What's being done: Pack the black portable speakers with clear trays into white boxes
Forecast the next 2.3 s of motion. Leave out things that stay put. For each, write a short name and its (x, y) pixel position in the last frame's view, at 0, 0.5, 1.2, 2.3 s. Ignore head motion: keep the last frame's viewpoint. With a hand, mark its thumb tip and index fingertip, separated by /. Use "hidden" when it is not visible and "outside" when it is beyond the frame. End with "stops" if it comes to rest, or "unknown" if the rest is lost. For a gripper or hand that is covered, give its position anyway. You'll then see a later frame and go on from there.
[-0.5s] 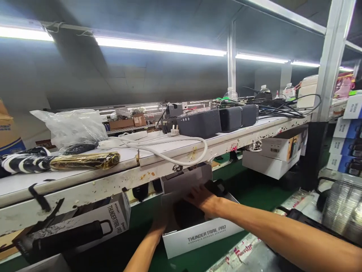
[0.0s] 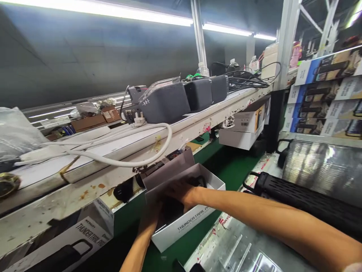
white Thunder Trail Pro box: (187, 208) (184, 211) (182, 210) (172, 229)
black portable speaker: (178, 202) (179, 203) (174, 203) (181, 210)
clear plastic tray: (249, 253) (249, 253) (201, 177) (195, 203)
left hand: (158, 201)/(157, 203) (157, 202)/(155, 206) (188, 208)/(182, 181) (180, 220)/(176, 187)
right hand: (180, 211)/(165, 196) (241, 251)/(251, 238) (207, 159)/(210, 161) (188, 186)/(191, 179)

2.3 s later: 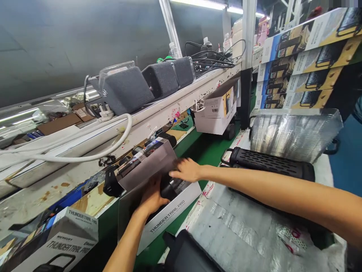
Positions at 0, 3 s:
white Thunder Trail Pro box: (161, 209) (143, 221)
left hand: (167, 200)/(161, 174) (158, 187)/(157, 176)
right hand: (171, 171)/(174, 165) (162, 184)/(166, 182)

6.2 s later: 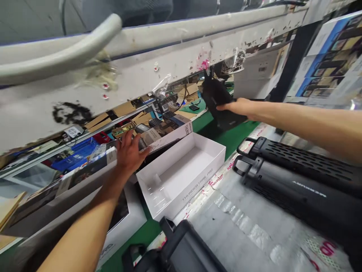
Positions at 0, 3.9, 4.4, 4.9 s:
black portable speaker: (223, 102) hidden hidden (156, 195)
clear plastic tray: hidden (358, 127) (325, 134) (281, 143)
printed box lid: (156, 142) (111, 170) stops
right hand: (217, 106)/(222, 111) outside unknown

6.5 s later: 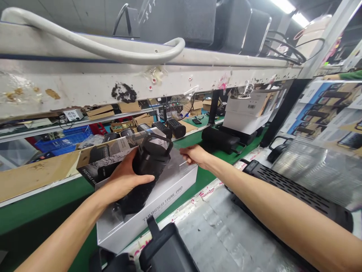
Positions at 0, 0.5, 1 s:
black portable speaker: (145, 174) (145, 177) (144, 186)
clear plastic tray: (176, 160) (179, 153) (169, 159)
left hand: (153, 173)/(143, 147) (155, 177)/(147, 149) (157, 186)/(152, 159)
right hand: (180, 147)/(182, 150) (184, 146)/(185, 152) (165, 169)/(167, 154)

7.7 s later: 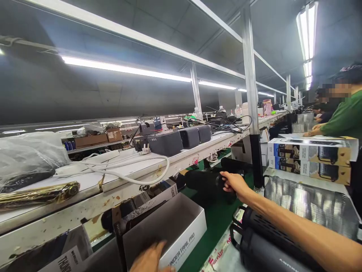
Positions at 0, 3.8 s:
white Thunder Trail Pro box: (167, 234) (153, 268)
black portable speaker: (206, 185) (150, 245)
left hand: (168, 270)/(166, 243) (148, 250)/(141, 237)
right hand: (221, 172)/(223, 179) (196, 193)/(201, 202)

